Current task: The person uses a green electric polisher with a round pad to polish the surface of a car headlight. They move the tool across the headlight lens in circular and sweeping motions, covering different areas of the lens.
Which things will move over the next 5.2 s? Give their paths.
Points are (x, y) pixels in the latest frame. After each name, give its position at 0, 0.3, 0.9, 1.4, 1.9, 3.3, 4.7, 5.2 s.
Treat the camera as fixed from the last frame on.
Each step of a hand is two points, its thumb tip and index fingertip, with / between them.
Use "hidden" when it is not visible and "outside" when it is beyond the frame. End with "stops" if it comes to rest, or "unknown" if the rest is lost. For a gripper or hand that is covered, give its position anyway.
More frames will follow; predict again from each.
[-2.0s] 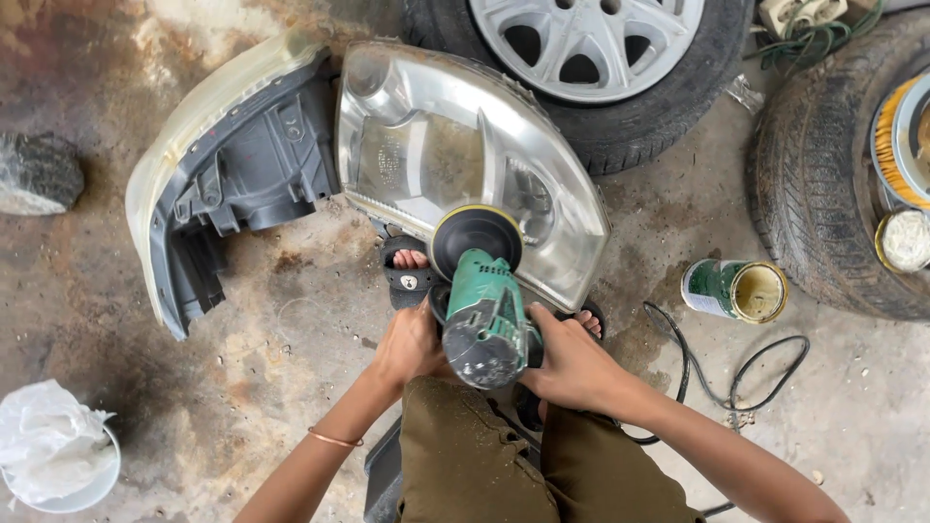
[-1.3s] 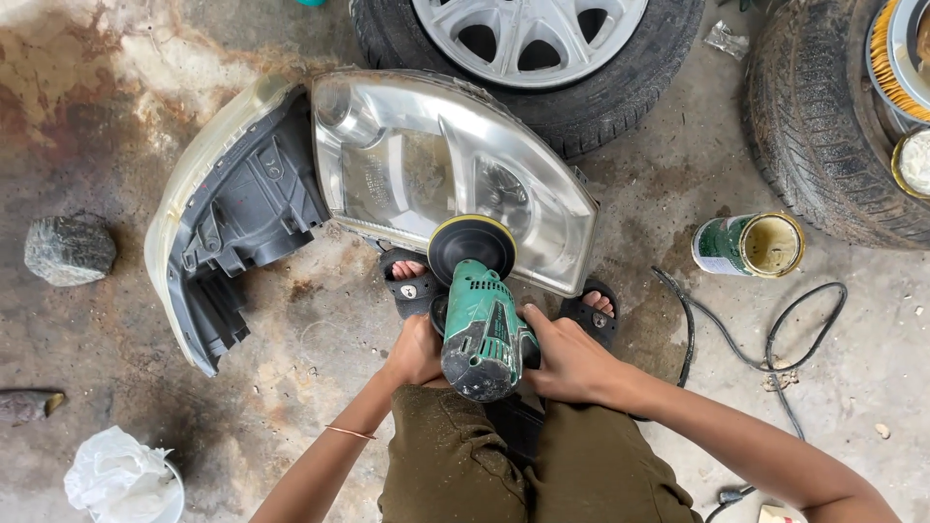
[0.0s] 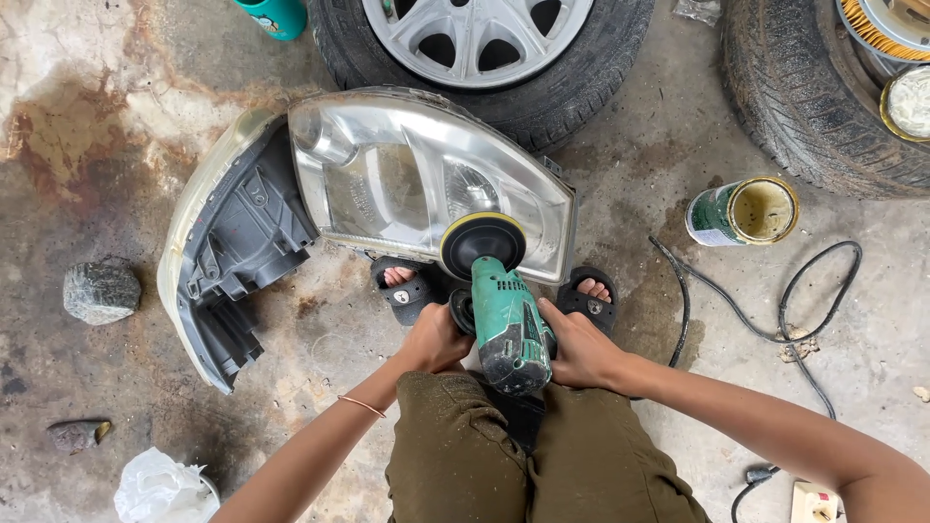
green electric polisher: (501, 305) (499, 307) (494, 183) (505, 215) (518, 252) (558, 303) (521, 301) (516, 302)
left hand: (475, 333)/(462, 329) (472, 337)/(459, 330) (466, 236)/(450, 244) (459, 265)/(444, 271) (472, 289)/(462, 294) (531, 339)/(518, 355) (508, 333)/(494, 356) (516, 330)/(504, 349)
right hand: (527, 358)/(536, 326) (525, 360)/(534, 327) (534, 251)/(523, 244) (545, 286)/(558, 305) (557, 327)/(568, 343) (609, 353)/(601, 322) (577, 341)/(573, 321) (563, 344)/(561, 317)

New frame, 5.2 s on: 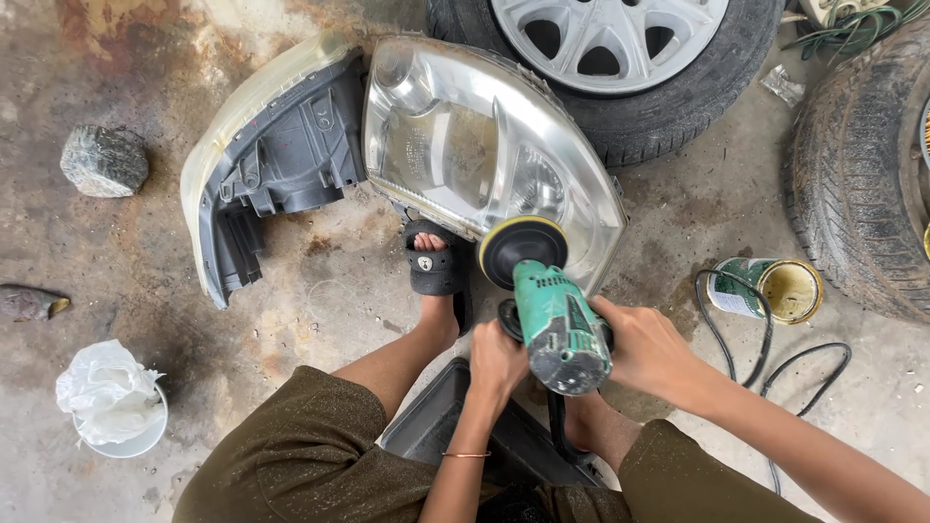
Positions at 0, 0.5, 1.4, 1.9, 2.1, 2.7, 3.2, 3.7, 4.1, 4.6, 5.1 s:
green electric polisher: (549, 307) (580, 329) (551, 320) (575, 341) (556, 321) (618, 341) (578, 320) (545, 277) (628, 279) (632, 158) (639, 233)
left hand: (538, 333)/(519, 348) (541, 333)/(523, 347) (534, 346)/(518, 358) (540, 380)/(527, 384) (524, 356)/(511, 363) (575, 369)/(570, 368) (535, 359)/(524, 350) (506, 311)/(493, 313) (564, 309)/(556, 311) (553, 192)/(537, 187) (556, 259)/(542, 269)
right hand: (589, 360)/(595, 334) (620, 388)/(625, 358) (587, 378)/(596, 346) (611, 408)/(615, 374) (585, 390)/(599, 352) (648, 401)/(648, 376) (596, 376)/(605, 355) (569, 321)/(577, 307) (634, 333)/(641, 344) (635, 244)/(646, 253) (637, 317)/(648, 327)

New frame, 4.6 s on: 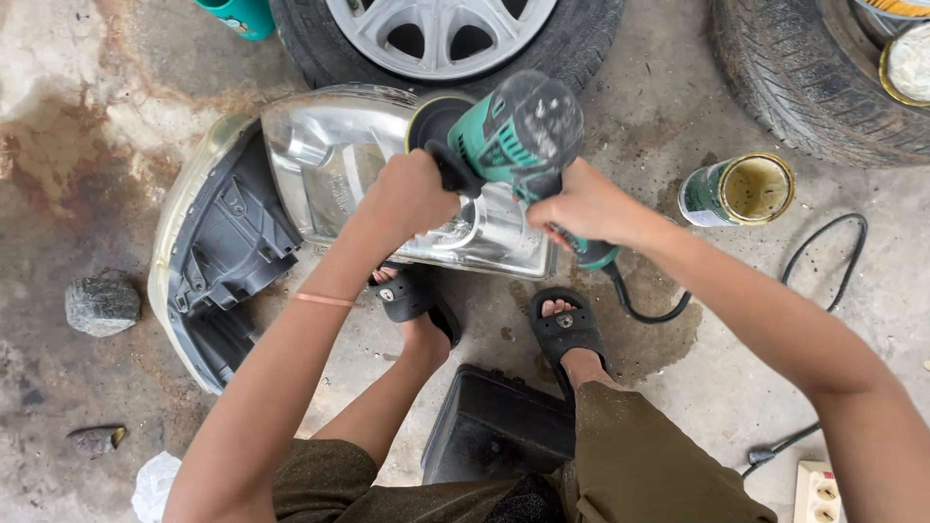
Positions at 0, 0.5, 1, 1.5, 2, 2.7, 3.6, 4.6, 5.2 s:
green electric polisher: (498, 141) (539, 208) (501, 125) (495, 204) (484, 133) (389, 124) (368, 108) (532, 103) (447, 72)
left hand: (442, 201)/(433, 198) (472, 261)/(464, 275) (446, 189)/(438, 186) (440, 276)/(431, 271) (435, 204)/(432, 203) (357, 206)/(355, 212) (345, 185)/(332, 195) (463, 178)/(451, 196) (388, 155)/(371, 162)
right hand: (531, 224)/(541, 230) (565, 291)/(577, 298) (534, 212)/(548, 219) (530, 277)/(532, 282) (527, 218)/(540, 226) (451, 194)/(456, 185) (423, 154)/(430, 155) (564, 187)/(564, 179) (491, 148)/(497, 138)

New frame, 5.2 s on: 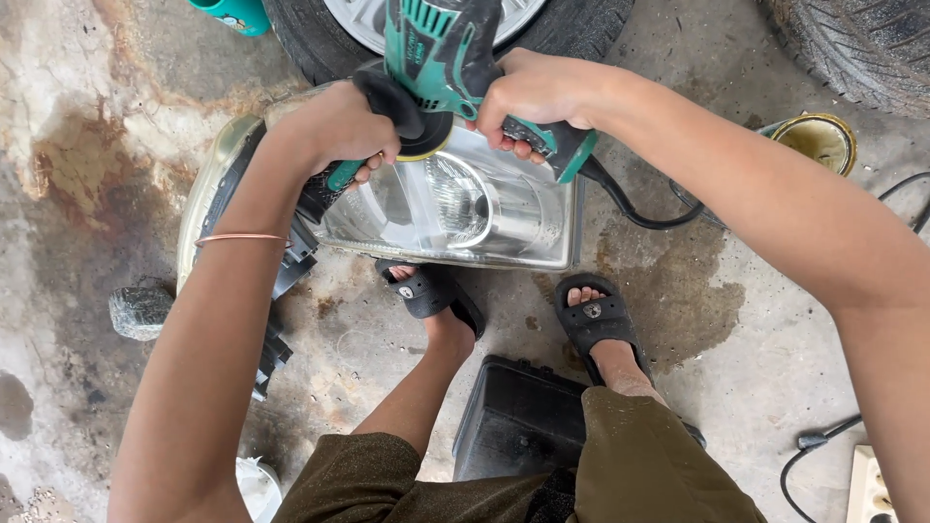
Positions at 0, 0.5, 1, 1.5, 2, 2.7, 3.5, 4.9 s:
green electric polisher: (439, 61) (543, 76) (616, 152) (637, 204) (642, 236) (631, 284) (620, 198) (631, 216)
left hand: (384, 159)/(365, 170) (461, 170)/(445, 184) (548, 200)/(527, 195) (573, 235)/(556, 217) (579, 266)/(560, 249) (567, 319)/(557, 302) (556, 245)/(535, 233) (570, 261)/(550, 248)
right hand: (495, 144)/(501, 132) (577, 171)/(600, 165) (630, 246)/(616, 216) (628, 280)/(633, 284) (631, 303)/(646, 317) (615, 346)/(642, 367) (615, 273)/(638, 292) (637, 287)/(651, 299)

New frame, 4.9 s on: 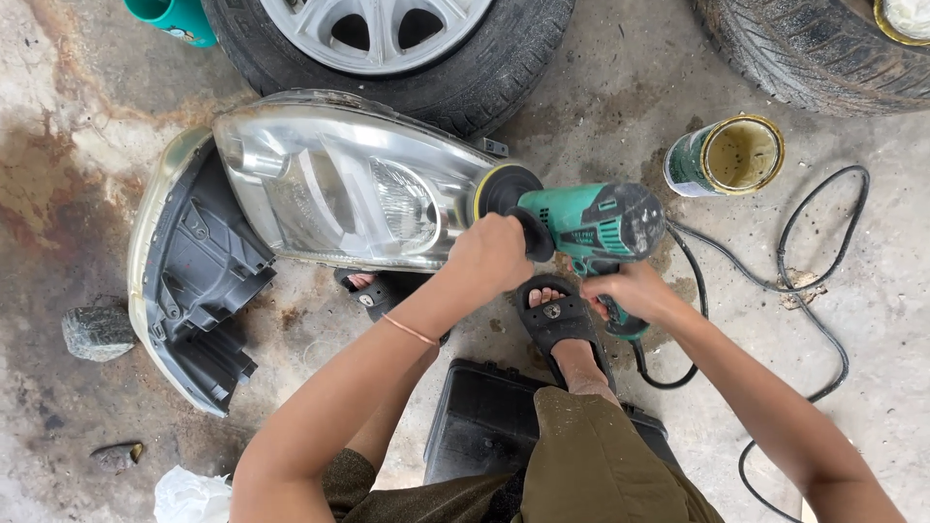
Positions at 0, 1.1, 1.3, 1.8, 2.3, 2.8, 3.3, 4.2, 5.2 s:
green electric polisher: (575, 219) (457, 170) (405, 153) (279, 165) (236, 191) (298, 195) (334, 215) (466, 190) (586, 215)
left hand: (519, 265)/(502, 253) (400, 243)/(396, 253) (372, 237)/(373, 253) (309, 245)/(299, 261) (289, 256)/(279, 286) (337, 265)/(332, 291) (357, 279)/(354, 294) (411, 252)/(407, 256) (525, 239)/(512, 230)
right hand: (585, 288)/(597, 299) (500, 253)/(497, 250) (469, 238)/(476, 243) (357, 214)/(354, 211) (307, 233)/(318, 223) (359, 242)/(367, 240) (383, 274)/(396, 258) (502, 269)/(513, 285) (571, 288)/(568, 290)

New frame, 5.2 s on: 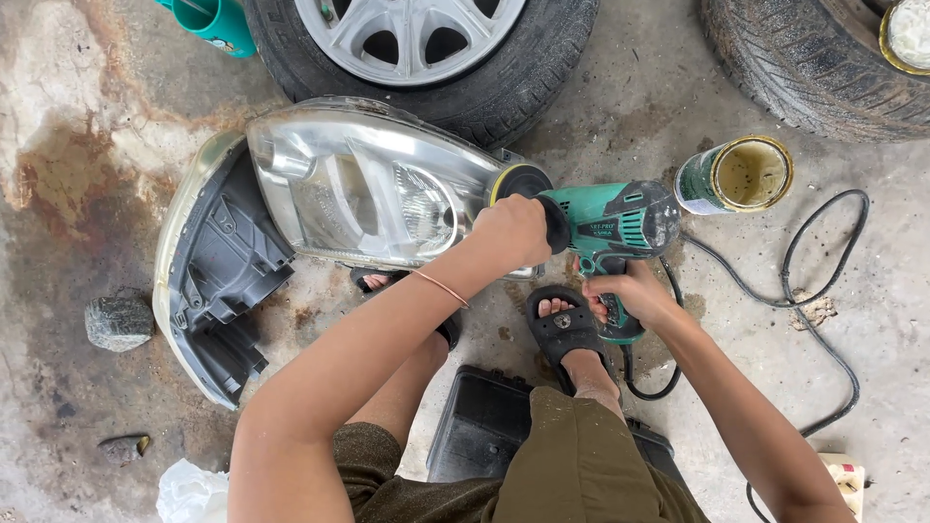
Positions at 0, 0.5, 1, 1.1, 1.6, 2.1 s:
green electric polisher: (596, 219) (602, 241) (596, 268) (595, 271) (583, 286) (575, 293)
left hand: (536, 242)/(524, 234) (549, 265)/(533, 251) (553, 303)/(532, 282) (548, 305)/(530, 285) (534, 316)/(515, 299) (520, 330)/(510, 308)
right hand: (580, 288)/(577, 290) (582, 305)/(587, 312) (576, 328)/(589, 351) (571, 331)/(587, 357) (579, 344)/(595, 364) (604, 339)/(612, 333)

